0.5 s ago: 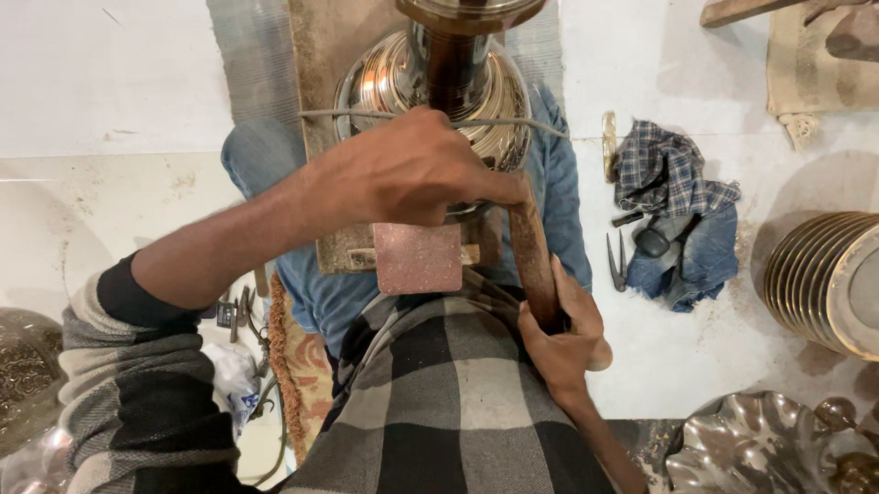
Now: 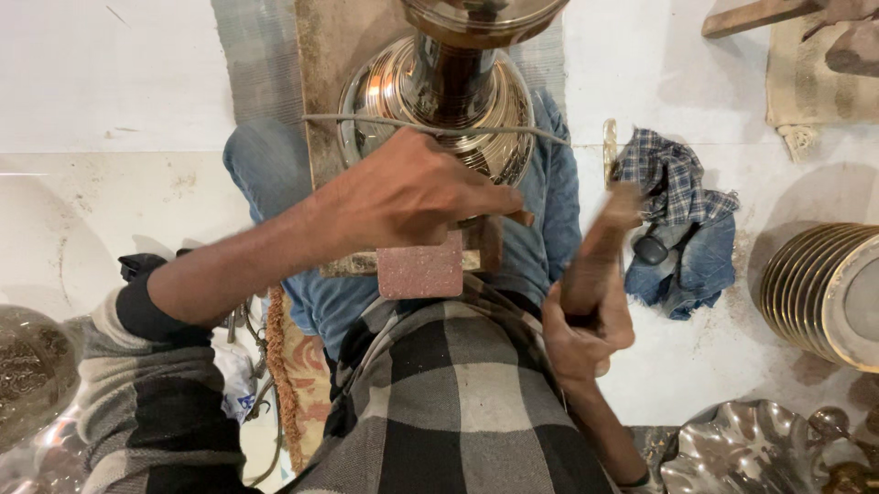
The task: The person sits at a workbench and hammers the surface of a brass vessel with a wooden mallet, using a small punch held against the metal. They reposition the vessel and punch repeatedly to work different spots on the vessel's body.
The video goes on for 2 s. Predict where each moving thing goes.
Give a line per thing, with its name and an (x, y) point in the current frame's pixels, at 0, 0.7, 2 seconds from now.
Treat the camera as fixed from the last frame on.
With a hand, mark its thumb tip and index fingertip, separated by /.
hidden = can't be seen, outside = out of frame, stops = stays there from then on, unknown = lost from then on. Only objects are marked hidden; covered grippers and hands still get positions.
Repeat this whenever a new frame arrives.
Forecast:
wooden mallet stick: (599, 254) (557, 198) (452, 143)
small punch: (519, 217) (480, 195) hidden
left hand: (464, 190)/(516, 198) (451, 215)/(463, 183) (414, 188)/(421, 160)
right hand: (561, 290)/(592, 264) (611, 269)/(622, 203) (593, 184)/(516, 127)

